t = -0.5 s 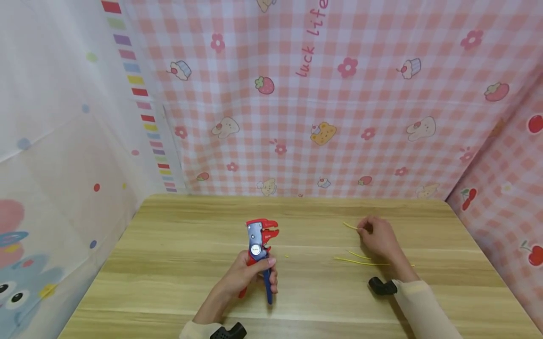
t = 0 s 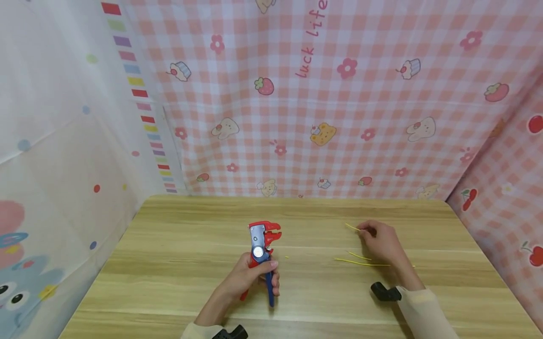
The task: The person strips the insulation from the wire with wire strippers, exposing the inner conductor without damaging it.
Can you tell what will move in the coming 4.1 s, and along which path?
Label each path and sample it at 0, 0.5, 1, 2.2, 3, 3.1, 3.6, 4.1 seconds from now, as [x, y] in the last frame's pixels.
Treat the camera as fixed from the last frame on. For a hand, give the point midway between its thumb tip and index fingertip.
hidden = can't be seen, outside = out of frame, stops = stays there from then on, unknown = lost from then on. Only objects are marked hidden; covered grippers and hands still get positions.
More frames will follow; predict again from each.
red and blue wire stripper: [260, 254] [262, 256] [265, 257] [270, 261] [274, 263] [274, 263] [278, 266] [278, 266]
short yellow wire: [360, 231] [356, 231] [347, 233] [330, 237] [322, 242] [321, 242] [317, 246] [316, 246]
left hand: [275, 262] [278, 263] [280, 264] [287, 269] [290, 271] [291, 272] [294, 274] [296, 276]
right hand: [354, 227] [349, 227] [340, 229] [322, 236] [315, 239] [314, 240] [311, 243] [310, 244]

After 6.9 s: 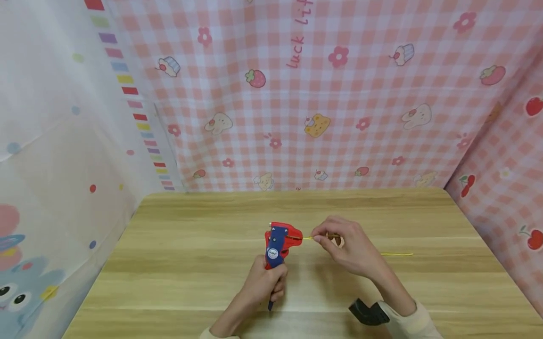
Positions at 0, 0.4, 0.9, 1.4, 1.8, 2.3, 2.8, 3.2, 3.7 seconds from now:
red and blue wire stripper: [273, 257] [274, 256] [269, 251] [267, 250] [266, 251] [258, 255] [247, 259] [237, 262] [235, 263]
short yellow wire: [316, 238] [322, 233] [327, 229] [333, 227] [338, 228] [344, 231] [350, 232] [354, 233] [354, 235]
left hand: [286, 270] [292, 262] [286, 257] [284, 256] [281, 255] [273, 260] [263, 261] [253, 266] [243, 267]
right hand: [310, 236] [315, 231] [319, 228] [324, 226] [329, 225] [337, 228] [343, 229] [346, 230] [347, 231]

